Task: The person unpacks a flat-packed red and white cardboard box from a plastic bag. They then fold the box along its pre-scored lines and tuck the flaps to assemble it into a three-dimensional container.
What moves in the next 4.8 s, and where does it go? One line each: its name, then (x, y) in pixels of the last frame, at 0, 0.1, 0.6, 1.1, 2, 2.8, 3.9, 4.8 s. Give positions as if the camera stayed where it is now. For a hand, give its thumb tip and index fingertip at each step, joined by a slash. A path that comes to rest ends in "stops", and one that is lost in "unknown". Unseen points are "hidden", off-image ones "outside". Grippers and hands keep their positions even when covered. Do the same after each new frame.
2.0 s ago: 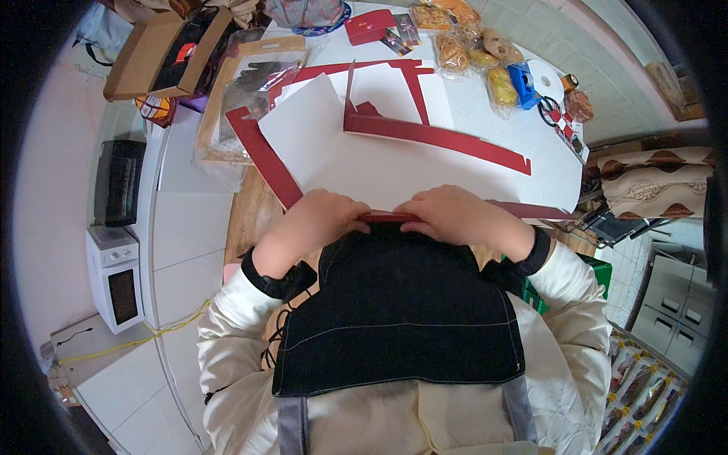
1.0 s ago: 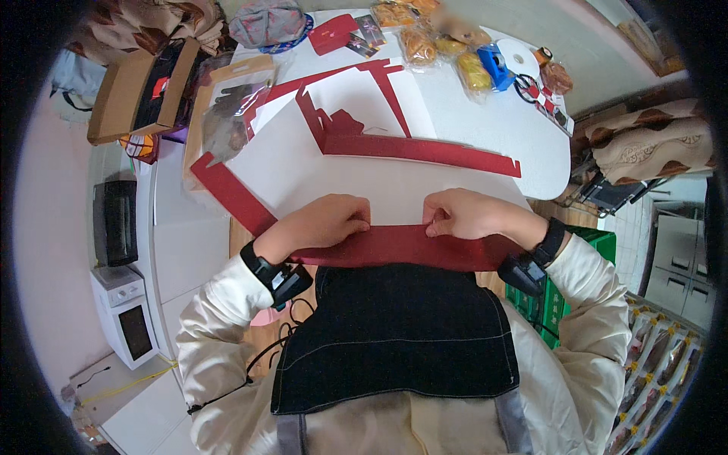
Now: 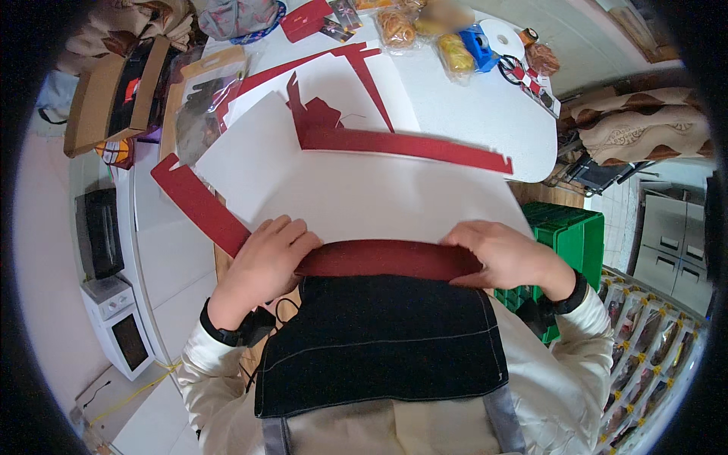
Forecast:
red and white cardboard box blank: (358, 199) (360, 202) (328, 186) (366, 139) (355, 139) (348, 141) outside (355, 59)
left hand: (296, 267)/(313, 246) (296, 271)/(315, 248) (284, 254)/(297, 203) (261, 241)/(257, 189) (323, 194)/(331, 175) (330, 192)/(328, 175) (203, 54)/(218, 13) (222, 69)/(138, 57)
right hand: (453, 285)/(449, 249) (454, 287)/(447, 260) (473, 270)/(441, 228) (482, 168)/(473, 156) (435, 193)/(429, 156) (442, 173)/(435, 166) unknown

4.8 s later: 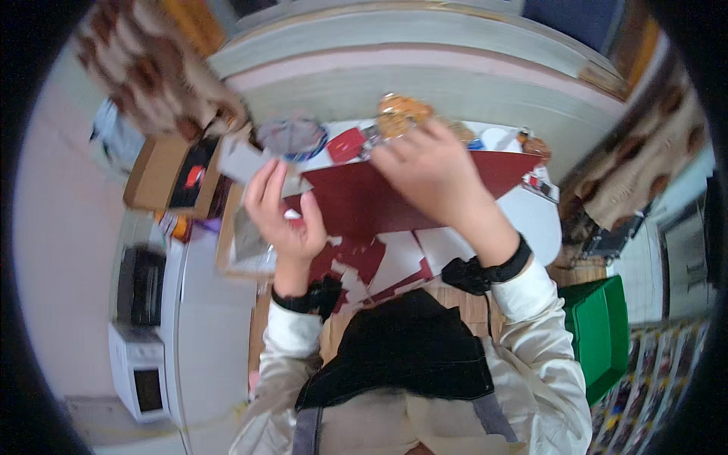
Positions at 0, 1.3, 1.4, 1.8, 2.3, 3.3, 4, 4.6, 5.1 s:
red and white cardboard box blank: (381, 196) (428, 190) (419, 196) (408, 222) (407, 232) (386, 228) (408, 223) (407, 235) (420, 257)
left hand: (300, 194)/(251, 173) (356, 173)/(345, 167) (358, 174)/(346, 169) (363, 188)/(352, 188) (387, 250)/(392, 180) (298, 236)/(274, 196) (308, 214)/(304, 186) (336, 225)/(328, 187) (380, 266)/(384, 237)
right hand: (390, 161)/(388, 159) (513, 166)/(533, 146) (500, 164)/(524, 145) (487, 163)/(497, 142) (478, 190)/(482, 167) (532, 228)/(542, 194) (533, 223)/(542, 194) (523, 224)/(521, 202) (504, 237)/(514, 217)

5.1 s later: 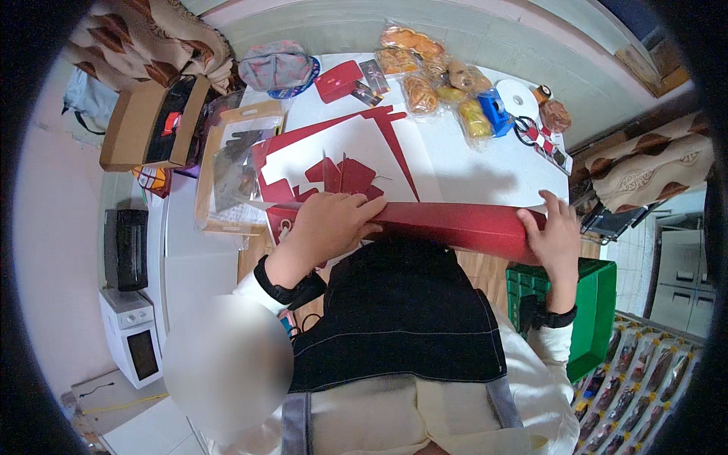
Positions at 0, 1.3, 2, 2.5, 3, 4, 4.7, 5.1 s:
red and white cardboard box blank: (421, 225) (423, 224) (451, 187) (376, 148) (365, 168) (363, 175) (397, 171) (391, 162)
left hand: (374, 232)/(382, 198) (318, 255)/(328, 211) (345, 273)/(371, 175) (266, 197)/(264, 191) (337, 248)/(342, 227) (320, 255)/(325, 242) (339, 237)/(344, 233) (359, 206)/(380, 177)
right hand: (520, 217)/(534, 196) (522, 229)/(545, 201) (572, 134)/(593, 124) (391, 246)/(391, 235) (363, 241)/(361, 230) (481, 180)/(481, 168) (429, 252)/(421, 228) (409, 194)/(408, 205)

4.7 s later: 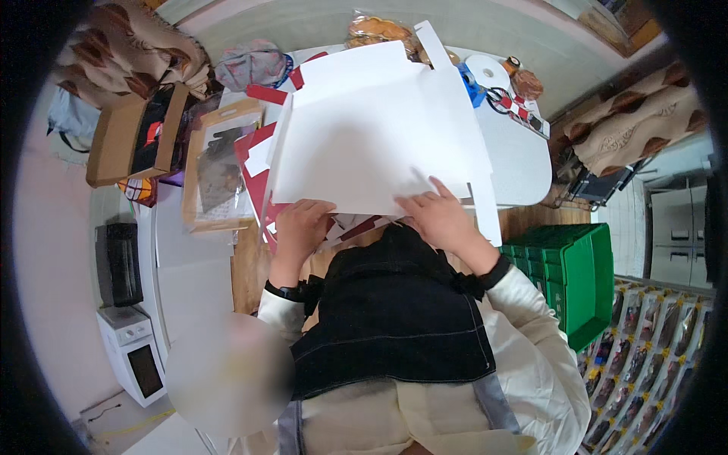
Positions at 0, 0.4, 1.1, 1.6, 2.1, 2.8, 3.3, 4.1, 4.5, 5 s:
red and white cardboard box blank: (375, 142) (369, 135) (377, 136) (376, 126) (382, 122) (368, 153) (353, 162) (354, 166) (358, 169) (368, 173)
left hand: (325, 213)/(330, 207) (342, 180)/(360, 148) (344, 182)/(359, 160) (354, 170)/(374, 137) (348, 138)/(382, 112) (323, 173)/(332, 84) (323, 173)/(315, 108) (339, 188)/(317, 160) (337, 171)/(311, 175) (338, 197)/(321, 185)
right hand: (416, 219)/(405, 197) (389, 164)/(391, 176) (406, 188)/(389, 159) (398, 177)/(389, 143) (401, 145)/(399, 133) (413, 138)/(402, 144) (368, 139)/(365, 98) (378, 170)/(369, 135) (368, 158)/(381, 145) (415, 192)/(411, 158)

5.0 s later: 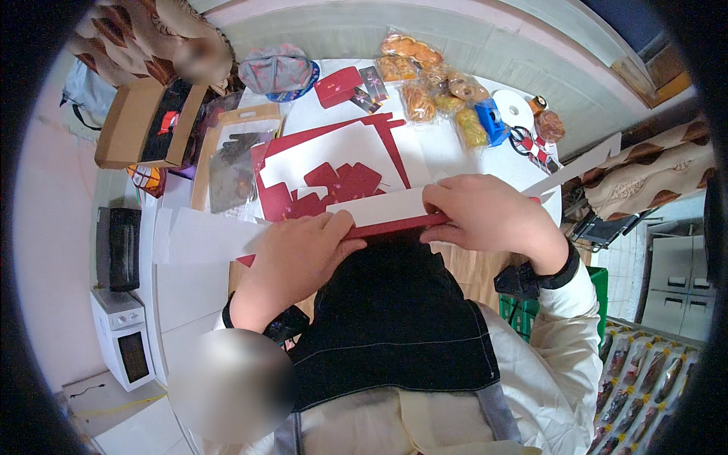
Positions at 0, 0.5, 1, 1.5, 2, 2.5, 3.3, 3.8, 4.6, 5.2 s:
red and white cardboard box blank: (389, 222) (392, 220) (397, 223) (398, 231) (399, 243) (399, 243) (393, 251) (389, 257) (401, 222) (398, 207)
left hand: (357, 243)/(341, 228) (366, 229)/(369, 196) (379, 247)/(383, 181) (383, 247)/(383, 197) (381, 280)/(375, 241) (370, 309)/(371, 272) (368, 325)/(368, 292) (321, 308)/(325, 291) (310, 249)/(316, 241) (365, 256)/(372, 218)
right hand: (433, 246)/(433, 210) (414, 219)/(429, 200) (401, 199)/(422, 207) (412, 254)/(401, 195) (427, 280)/(414, 237) (434, 302)/(431, 271) (440, 325)/(441, 303) (461, 323)/(469, 302) (490, 253)/(491, 236) (425, 258)/(415, 239)

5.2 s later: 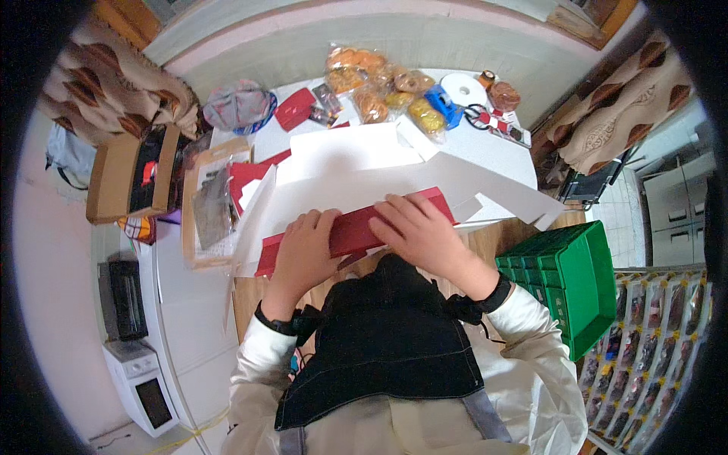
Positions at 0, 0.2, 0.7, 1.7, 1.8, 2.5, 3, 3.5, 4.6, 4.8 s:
red and white cardboard box blank: (358, 199) (351, 190) (273, 89) (212, 129) (199, 146) (207, 188) (202, 143) (278, 124) (261, 113) (235, 115)
left hand: (340, 252)/(338, 214) (299, 238)/(293, 199) (180, 216)/(134, 199) (204, 255)/(200, 232) (210, 265)/(204, 241) (243, 301)/(232, 269) (184, 250)/(133, 274) (279, 167)/(204, 107) (240, 192)/(208, 193) (232, 210)/(187, 222)
right hand: (394, 240)/(380, 224) (434, 270)/(427, 265) (414, 165)/(402, 165) (342, 36)/(322, 55) (323, 53)/(309, 73) (240, 61)/(250, 17) (278, 38)/outside (281, 92)/(286, 42) (315, 61)/(296, 29) (307, 57)/(312, 40)

